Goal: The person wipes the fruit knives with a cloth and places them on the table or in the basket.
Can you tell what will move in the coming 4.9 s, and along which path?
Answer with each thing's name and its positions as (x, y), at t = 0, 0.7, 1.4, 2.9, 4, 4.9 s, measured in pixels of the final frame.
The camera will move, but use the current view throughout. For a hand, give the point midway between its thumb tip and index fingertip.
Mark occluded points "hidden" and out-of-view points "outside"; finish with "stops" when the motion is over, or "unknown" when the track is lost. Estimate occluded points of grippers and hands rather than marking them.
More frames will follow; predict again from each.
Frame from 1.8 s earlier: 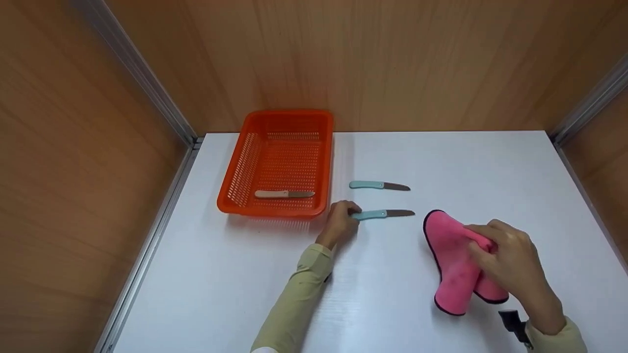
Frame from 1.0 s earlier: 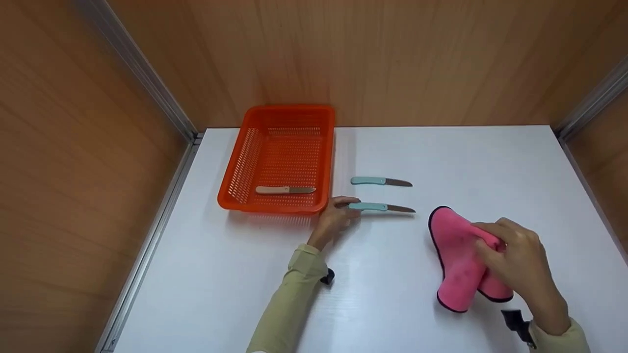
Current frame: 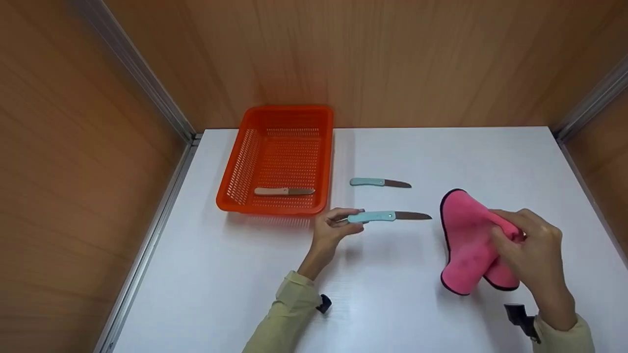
pink cloth with black trim: (473, 241) (438, 227) (429, 230) (431, 220) (444, 244) (428, 220)
left hand: (357, 218) (367, 222) (362, 223) (368, 228) (352, 230) (363, 232)
right hand: (491, 222) (430, 220) (425, 232) (409, 228) (447, 224) (402, 237)

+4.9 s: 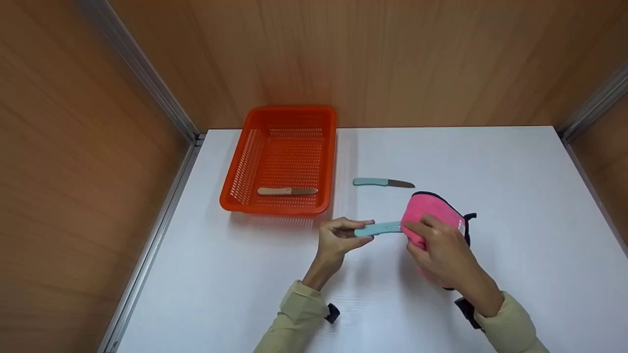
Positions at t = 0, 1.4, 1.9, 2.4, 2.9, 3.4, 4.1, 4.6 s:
pink cloth with black trim: (432, 220) (441, 237) (435, 220) (430, 247) (447, 251) (453, 254) (451, 234) (433, 211)
left hand: (366, 232) (361, 232) (364, 234) (358, 233) (352, 229) (353, 226) (357, 229) (367, 233)
right hand: (405, 237) (448, 219) (408, 236) (421, 238) (449, 231) (454, 232) (460, 217) (404, 230)

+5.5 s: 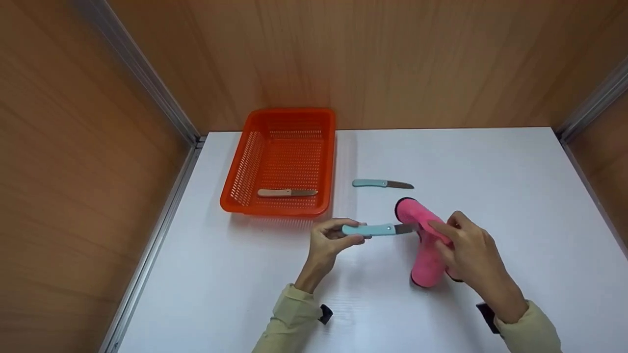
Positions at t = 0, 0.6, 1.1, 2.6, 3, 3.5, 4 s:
pink cloth with black trim: (429, 239) (450, 225) (428, 222) (448, 234) (432, 231) (433, 219) (427, 240)
right hand: (431, 233) (465, 214) (417, 227) (461, 216) (425, 222) (407, 242) (429, 237)

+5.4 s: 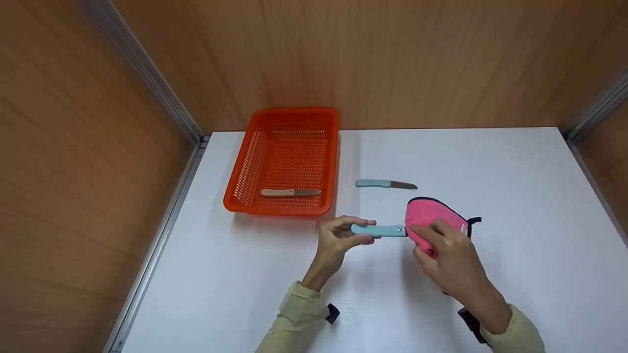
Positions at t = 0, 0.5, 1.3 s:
light blue fruit knife: (397, 231) (396, 232) (383, 223)
pink cloth with black trim: (435, 221) (434, 219) (438, 250)
left hand: (366, 230) (365, 231) (349, 221)
right hand: (411, 239) (413, 244) (442, 235)

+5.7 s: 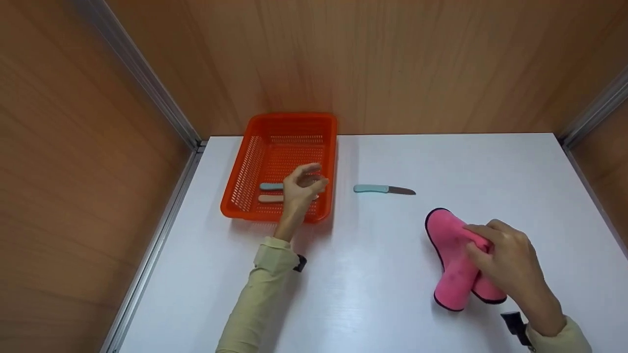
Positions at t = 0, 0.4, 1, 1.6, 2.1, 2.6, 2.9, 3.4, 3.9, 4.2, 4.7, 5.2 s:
mint green fruit knife: (385, 189) (385, 189) (385, 189) (384, 189) (386, 189) (385, 190) (384, 189) (383, 189) (393, 195) (405, 200) (405, 225) (403, 236)
pink cloth with black trim: (459, 258) (456, 259) (454, 260) (457, 258) (460, 259) (460, 260) (463, 260) (467, 263) (471, 264) (472, 263) (478, 252) (469, 243)
left hand: (319, 173) (344, 180) (362, 188) (358, 190) (358, 190) (361, 196) (364, 197) (363, 194) (373, 199) (377, 205) (367, 227) (366, 239)
right hand: (465, 237) (462, 239) (462, 238) (464, 237) (468, 237) (468, 239) (470, 239) (475, 242) (478, 243) (483, 242) (494, 233) (480, 226)

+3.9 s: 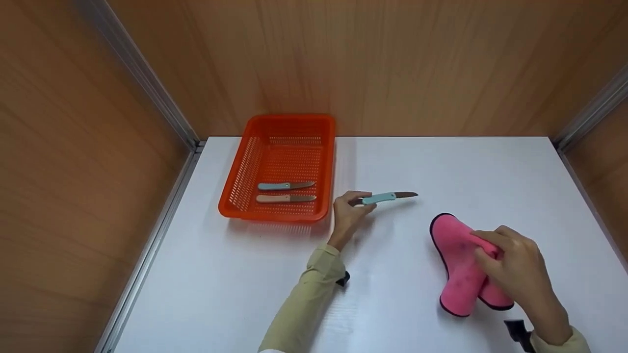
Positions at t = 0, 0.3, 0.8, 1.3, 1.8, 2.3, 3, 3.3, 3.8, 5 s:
mint green fruit knife: (391, 196) (402, 201) (401, 225) (399, 236) (401, 239) (398, 240) (386, 235) (394, 238) (395, 239) (389, 237)
pink cloth with black trim: (466, 264) (467, 263) (473, 251) (465, 242) (447, 232) (435, 234) (451, 260) (443, 247) (432, 232) (453, 252)
left hand: (370, 200) (374, 205) (364, 227) (363, 239) (366, 241) (360, 243) (351, 241) (359, 240) (361, 243) (351, 242)
right hand: (474, 243) (479, 242) (489, 233) (476, 225) (417, 251) (424, 257) (457, 242) (453, 233) (410, 252) (465, 236)

